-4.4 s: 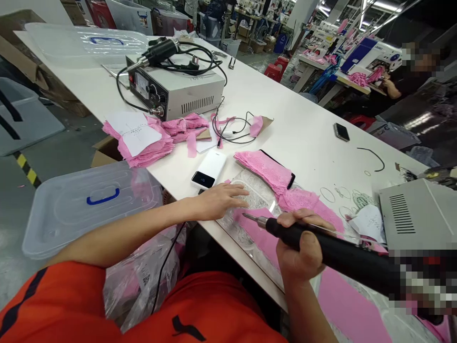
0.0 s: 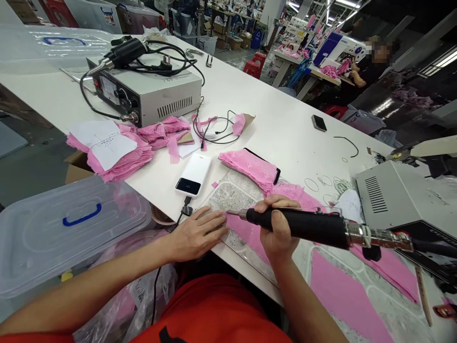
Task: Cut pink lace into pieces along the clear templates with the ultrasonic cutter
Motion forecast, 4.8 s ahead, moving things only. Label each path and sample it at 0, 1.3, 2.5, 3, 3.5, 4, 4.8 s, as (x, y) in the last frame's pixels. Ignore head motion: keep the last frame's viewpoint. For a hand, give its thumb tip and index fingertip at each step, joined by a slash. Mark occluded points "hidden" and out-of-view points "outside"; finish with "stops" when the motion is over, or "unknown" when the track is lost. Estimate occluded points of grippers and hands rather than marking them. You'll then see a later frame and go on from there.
black handheld ultrasonic cutter: (318, 227) (389, 252) outside outside outside outside outside
left hand: (219, 239)/(229, 230) (251, 222)/(258, 215) (251, 221)/(259, 216) (290, 248)/(295, 243) (290, 250)/(295, 245) (290, 251)/(296, 246) (289, 258)/(295, 251)
right hand: (272, 211)/(275, 209) (334, 221)/(336, 221) (379, 246)/(380, 245) (404, 268)/(404, 262) (401, 266)/(402, 260) (395, 262)/(395, 256) (411, 281)/(411, 273)

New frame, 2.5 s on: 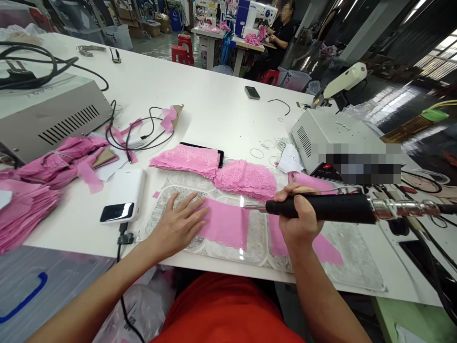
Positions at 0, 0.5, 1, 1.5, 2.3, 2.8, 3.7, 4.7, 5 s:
black handheld ultrasonic cutter: (343, 208) (360, 218) (363, 218) (355, 216) (371, 226) (363, 228) (372, 231) (368, 231) (405, 232)
left hand: (201, 220)/(209, 210) (243, 227)/(248, 219) (245, 228)/(250, 220) (245, 229)/(251, 221) (243, 237)/(249, 227) (245, 256)/(251, 244) (242, 264)/(252, 251) (243, 265)/(252, 250) (249, 262)/(258, 251)
right hand: (294, 197)/(294, 195) (315, 205)/(315, 200) (313, 205)/(313, 198) (308, 204)/(308, 198) (321, 213)/(320, 207) (314, 219)/(312, 212) (322, 225)/(317, 217) (315, 227)/(309, 221) (347, 222)/(342, 214)

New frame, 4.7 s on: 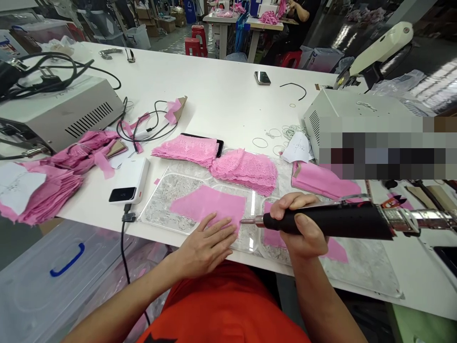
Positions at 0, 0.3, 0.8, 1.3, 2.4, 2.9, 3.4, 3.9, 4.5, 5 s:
black handheld ultrasonic cutter: (353, 221) (401, 224) (411, 210) (396, 207) outside outside outside outside outside (429, 224)
left hand: (229, 249)/(240, 237) (234, 247)/(245, 238) (272, 232)/(276, 221) (272, 233)/(276, 221) (272, 225)/(278, 216) (272, 226)/(278, 216) (272, 226)/(277, 217) (273, 227)/(277, 217) stops
right hand: (296, 216)/(292, 209) (334, 211)/(329, 202) (348, 198)/(348, 190) (335, 195)/(337, 186) (432, 224)/(429, 217) (425, 222)/(423, 218) (417, 222)/(416, 215) (395, 217)/(396, 211) (388, 214)/(389, 208) (357, 204)/(360, 201)

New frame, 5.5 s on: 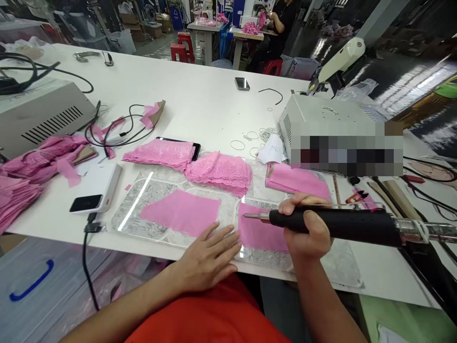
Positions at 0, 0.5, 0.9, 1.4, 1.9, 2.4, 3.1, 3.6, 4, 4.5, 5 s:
black handheld ultrasonic cutter: (353, 225) (347, 225) (358, 232) (351, 237) outside outside outside outside outside (450, 276) (454, 277)
left hand: (236, 265)/(242, 247) (237, 270)/(243, 250) (236, 274)/(244, 254) (235, 272)/(245, 253) (242, 243)/(254, 236) (288, 266)/(298, 252) (290, 273)/(296, 254) (291, 275)/(297, 256) stops
right hand: (306, 213)/(306, 206) (294, 213)/(294, 209) (306, 222)/(303, 215) (299, 228)/(296, 221) (410, 249)/(407, 241) (430, 269)/(424, 258) (404, 248)/(399, 240) (404, 251)/(400, 242) (396, 248)/(395, 238) (389, 240)/(390, 231) (393, 241)/(392, 235)

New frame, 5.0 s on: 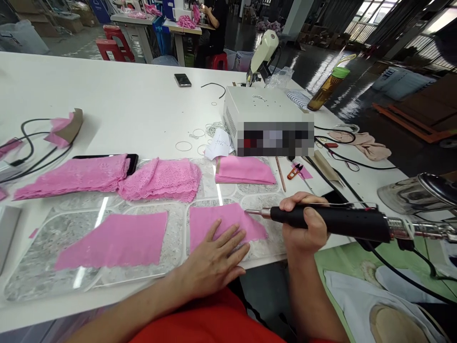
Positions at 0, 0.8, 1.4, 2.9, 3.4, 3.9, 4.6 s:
black handheld ultrasonic cutter: (353, 223) (368, 235) (411, 260) (295, 253) stops
pink lace piece: (225, 221) (225, 221) (225, 221) (225, 221) (178, 217) (155, 228) (144, 238)
left hand: (246, 270)/(250, 247) (245, 269)/(250, 247) (243, 267)/(250, 247) (268, 236)/(269, 241) (127, 207)/(124, 215) (81, 230)/(82, 237) (59, 282)/(74, 268)
right hand: (306, 212)/(306, 206) (317, 221)/(315, 215) (349, 238)/(344, 229) unknown

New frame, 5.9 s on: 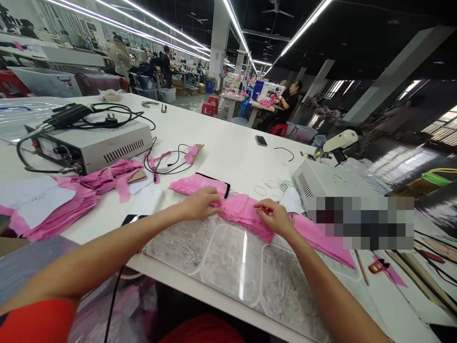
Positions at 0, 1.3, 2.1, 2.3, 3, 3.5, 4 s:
pink lace piece: (243, 208) (250, 234) (245, 248) (226, 246) (213, 249) stops
left hand: (221, 210)/(218, 206) (234, 230)/(234, 227) (217, 252)/(222, 253) (196, 250)/(197, 254) (223, 208)/(219, 214) (223, 204)/(222, 211) (224, 206)/(223, 209)
right hand: (258, 208)/(254, 208) (267, 256)/(259, 253) (268, 272)/(258, 268) (251, 273)/(241, 273) (247, 214)/(244, 213) (247, 213)/(242, 210) (237, 203)/(233, 204)

